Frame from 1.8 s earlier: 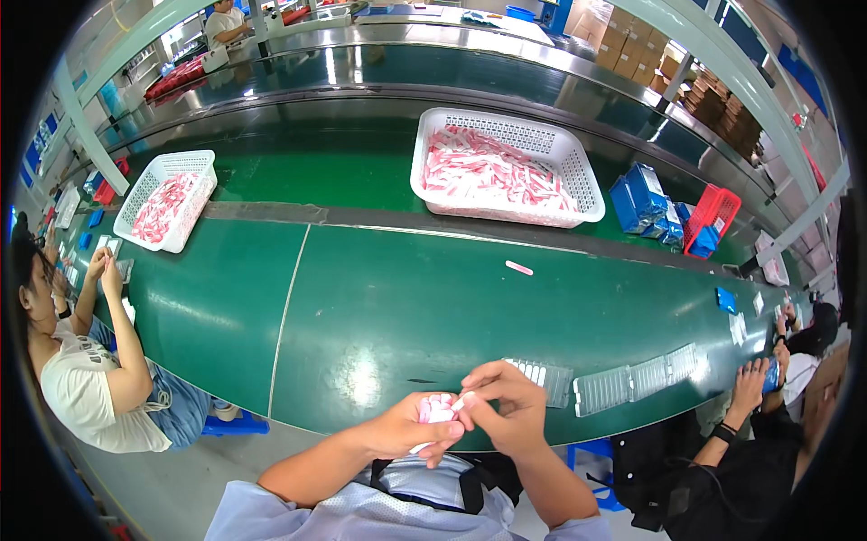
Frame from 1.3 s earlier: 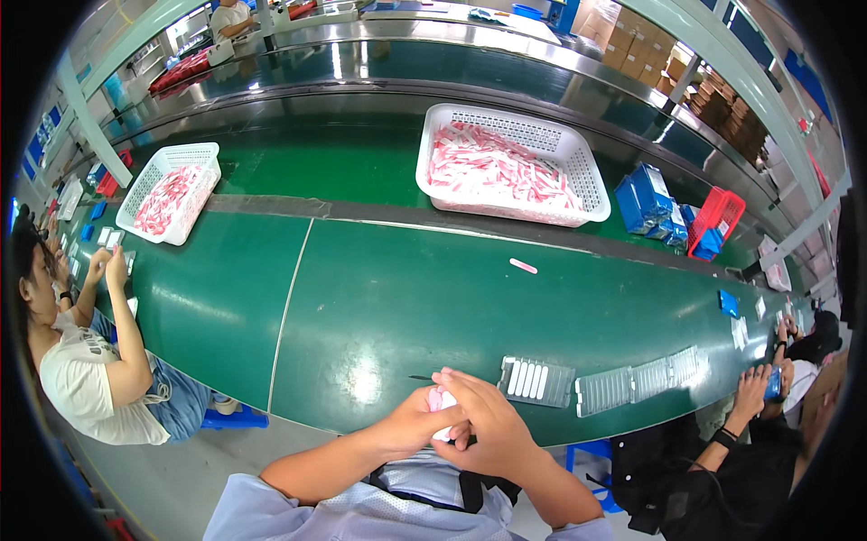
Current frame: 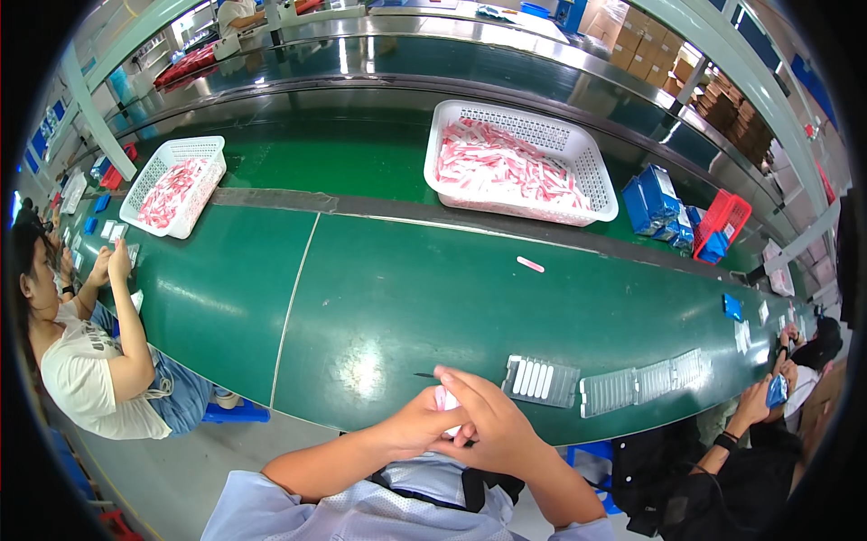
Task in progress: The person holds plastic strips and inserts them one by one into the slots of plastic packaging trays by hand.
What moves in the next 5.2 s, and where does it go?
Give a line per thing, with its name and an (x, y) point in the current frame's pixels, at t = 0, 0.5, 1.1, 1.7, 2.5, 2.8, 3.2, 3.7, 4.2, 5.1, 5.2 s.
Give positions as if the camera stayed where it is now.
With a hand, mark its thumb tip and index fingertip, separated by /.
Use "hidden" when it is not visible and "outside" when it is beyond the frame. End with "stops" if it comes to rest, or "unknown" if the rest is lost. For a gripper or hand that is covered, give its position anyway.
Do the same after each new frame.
bunch of pink and white plastic strips: (448, 406) (454, 403) (452, 417) (453, 418) (454, 412) (455, 414) (471, 418) (480, 416) (475, 402) (437, 392) (436, 391)
pink and white plastic strip: hidden hidden hidden hidden hidden hidden hidden hidden (504, 410) (560, 393) (566, 386)
left hand: (477, 412)/(476, 418) (478, 414)/(478, 416) (477, 448)/(475, 436) (472, 448)/(483, 432) (479, 431)/(482, 425) (476, 430)/(474, 431) (496, 428)/(491, 433) (505, 426)/(495, 432) (503, 410)/(496, 412) (462, 394)/(455, 393) (463, 394)/(456, 394)
right hand: (448, 427)/(446, 380) (463, 440)/(465, 382) (468, 427)/(468, 416) (494, 410)/(498, 398) (498, 426)/(494, 418) (499, 423)/(498, 415) (522, 433)/(518, 431) (526, 420)/(524, 412) (516, 408)/(512, 406) (569, 398)/(577, 389) (575, 394)/(576, 390)

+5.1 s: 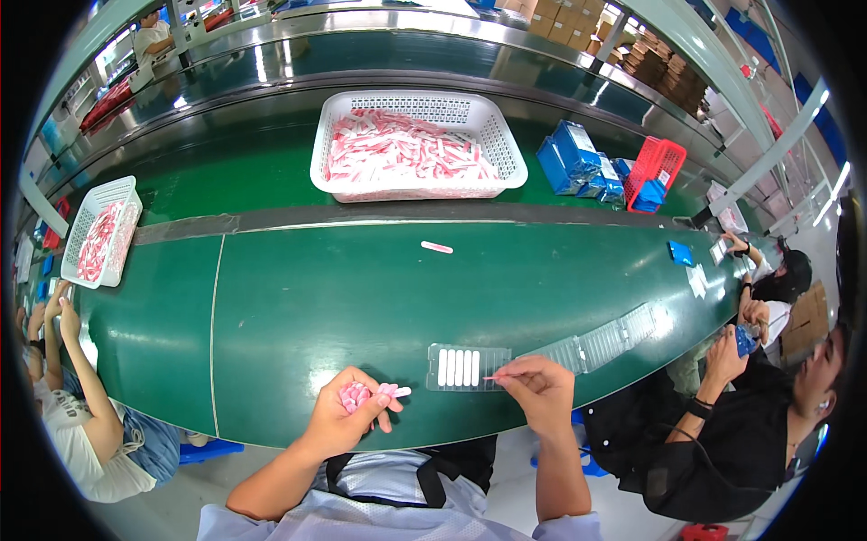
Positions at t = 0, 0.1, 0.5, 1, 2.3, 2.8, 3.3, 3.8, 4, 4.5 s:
bunch of pink and white plastic strips: (360, 396) (359, 396) (361, 397) (363, 397) (359, 407) (395, 421) (386, 413) (390, 404) (379, 406) (384, 408)
pink and white plastic strip: hidden hidden hidden hidden hidden hidden (474, 417) (511, 366) (501, 365) (499, 361)
left hand: (386, 395)/(380, 395) (387, 395)/(381, 395) (389, 400)/(383, 398) (390, 400)/(384, 397) (392, 410)/(394, 401) (427, 428)/(437, 419) (419, 415)/(428, 407) (425, 407)/(432, 401) (411, 407)/(419, 399) (418, 410)/(426, 402)
right hand: (505, 380)/(510, 370) (511, 375)/(510, 372) (498, 400)/(493, 395) (504, 392)/(511, 384) (502, 384)/(506, 374) (457, 419)/(462, 402) (494, 409)/(494, 403) (518, 375)/(525, 368) (500, 397)/(503, 379) (498, 388)/(506, 367)

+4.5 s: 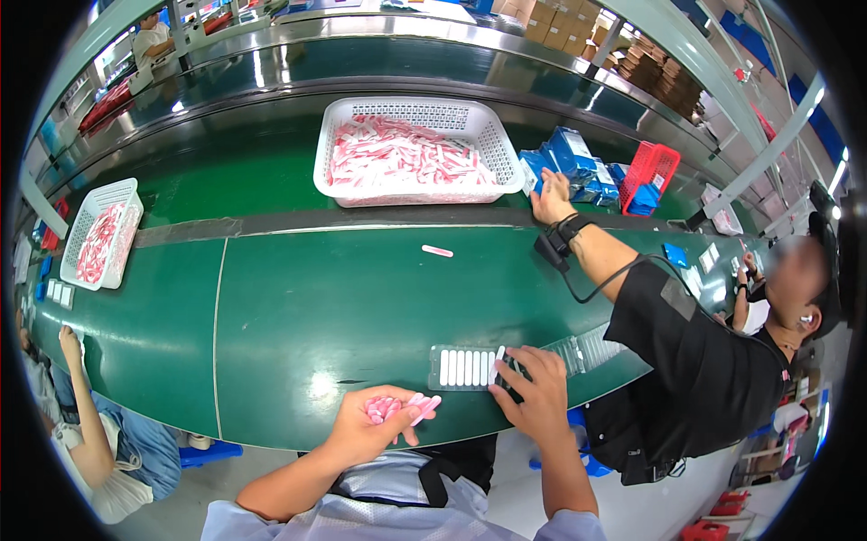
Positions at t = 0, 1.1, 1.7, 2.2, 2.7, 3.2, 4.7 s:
bunch of pink and white plastic strips: (387, 408) (367, 405) (367, 415) (351, 392) (325, 365) (306, 329) (300, 323)
clear plastic slotted tray: (469, 368) (475, 289) stops
clear plastic slotted tray: (555, 360) (555, 360) (527, 369) (393, 358) (370, 360) stops
clear plastic slotted tray: (597, 346) (597, 346) (583, 348) (474, 354) (459, 355) stops
clear plastic slotted tray: (634, 325) (634, 325) (632, 325) (550, 345) (524, 344) stops
left hand: (420, 410)/(428, 402) (397, 405)/(406, 400) (395, 414)/(400, 410) (385, 392)/(394, 387) (352, 367)/(364, 354) (334, 320)/(344, 317) (329, 312)/(336, 311)
right hand: (498, 388)/(505, 367) (505, 312)/(511, 287) (564, 362)/(603, 317) (447, 362)/(511, 328) (373, 360)/(376, 341) (389, 328)/(387, 329) (364, 356)/(367, 352)

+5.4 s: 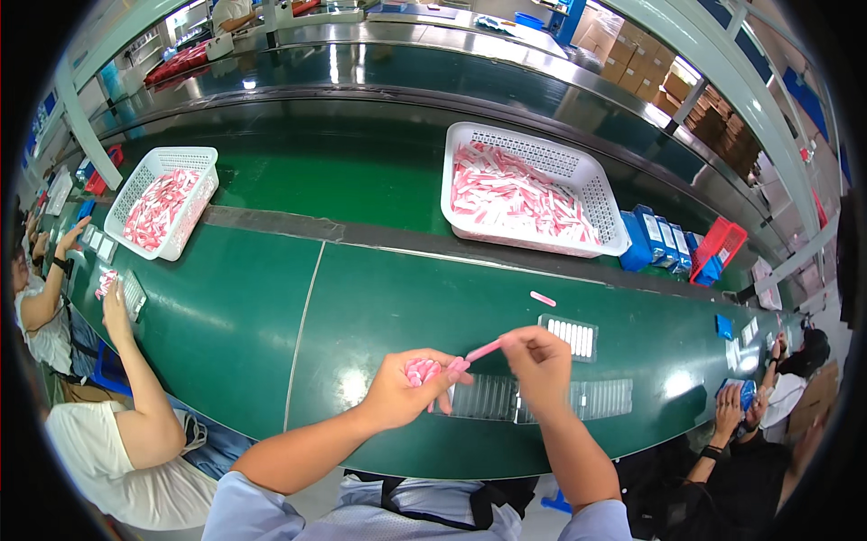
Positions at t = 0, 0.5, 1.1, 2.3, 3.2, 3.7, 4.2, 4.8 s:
bunch of pink and white plastic strips: (424, 371) (417, 361) (424, 371) (419, 365) (395, 348) (427, 360) (443, 384) (450, 406)
pink and white plastic strip: (484, 350) (463, 394) stops
pink and white plastic strip: hidden hidden (458, 365) (474, 395) stops
pink and white plastic strip: hidden hidden hidden hidden (493, 379) (483, 395) stops
left hand: (461, 373)/(467, 370) (450, 360)/(456, 357) (456, 369)/(463, 367) (452, 373)/(459, 369) (422, 344)/(428, 333) (445, 370)/(455, 353) (461, 398)/(468, 386) (471, 418)/(479, 413)
right hand: (499, 347)/(499, 342) (468, 396)/(468, 380) (475, 361)/(475, 351) (477, 417)/(482, 404) (497, 393)/(501, 392) (482, 424)/(488, 413) (497, 395)/(497, 382) (499, 416)/(503, 413)

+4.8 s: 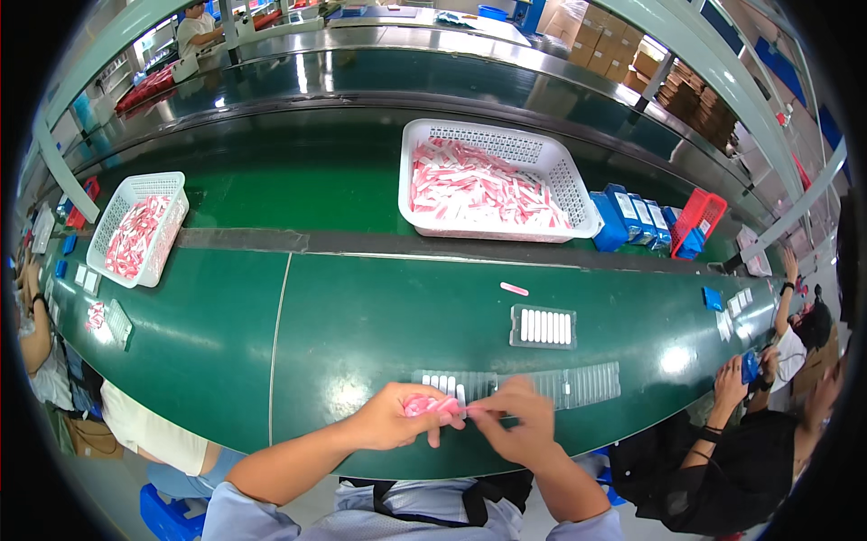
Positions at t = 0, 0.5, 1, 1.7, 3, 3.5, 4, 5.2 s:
bunch of pink and white plastic strips: (428, 406) (390, 375) (353, 341) (389, 357) (418, 391) (418, 388) (416, 384) (413, 394)
pink and white plastic strip: hidden hidden hidden hidden (443, 389) (460, 393) (508, 362) hidden
left hand: (450, 416)/(458, 410) (439, 429)/(462, 416) (372, 330)/(377, 320) (414, 363)/(422, 349) (443, 396)/(455, 390) (439, 392)/(452, 390) (438, 388)/(444, 392) (442, 399)/(451, 398)
right hand: (479, 412)/(481, 408) (474, 428)/(476, 396) (437, 421)/(435, 405) (465, 421)/(470, 407) (468, 386)/(467, 362) (485, 381)/(480, 382) (529, 368)/(527, 354) (483, 384)/(481, 378)

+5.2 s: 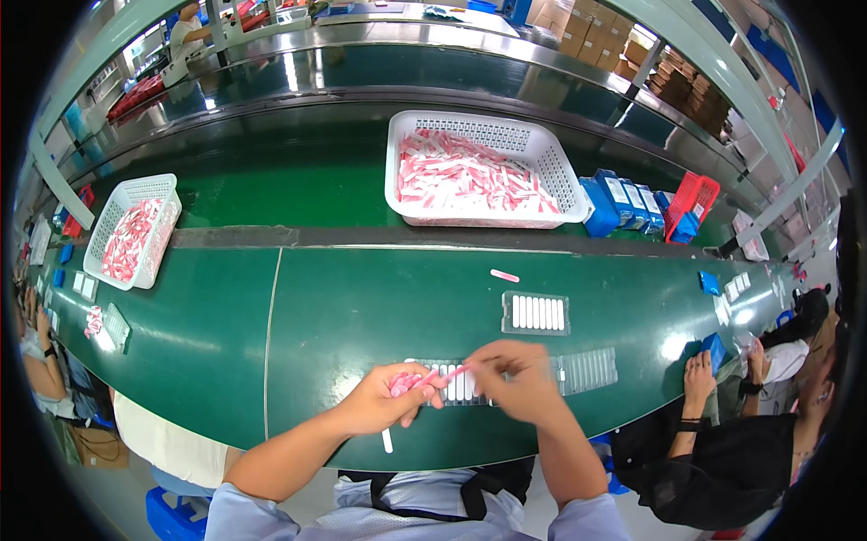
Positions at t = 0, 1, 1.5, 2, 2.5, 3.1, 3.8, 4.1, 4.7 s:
bunch of pink and white plastic strips: (405, 384) (414, 390) (399, 395) hidden hidden (400, 399) (365, 415) (353, 407) (366, 426)
pink and white plastic strip: (454, 373) (492, 381) (512, 385) stops
pink and white plastic strip: hidden hidden (523, 360) (531, 360) (517, 374) (518, 385) stops
pink and white plastic strip: hidden hidden hidden hidden hidden hidden (436, 438) (479, 419) (498, 399)
left hand: (434, 389)/(443, 387) (435, 395)/(446, 391) (428, 404)/(430, 405) (486, 430)/(505, 403) (460, 416)/(477, 385) (439, 407)/(449, 395) (378, 398)/(394, 395) (372, 398)/(374, 388) (396, 435)/(379, 421)
right hand: (474, 372)/(473, 366) (477, 381)/(476, 361) (538, 356)/(536, 355) (542, 352)/(542, 351) (521, 374)/(518, 346) (520, 410)/(522, 389) (447, 438)/(438, 428) (492, 416)/(486, 409) (517, 406)/(516, 393)

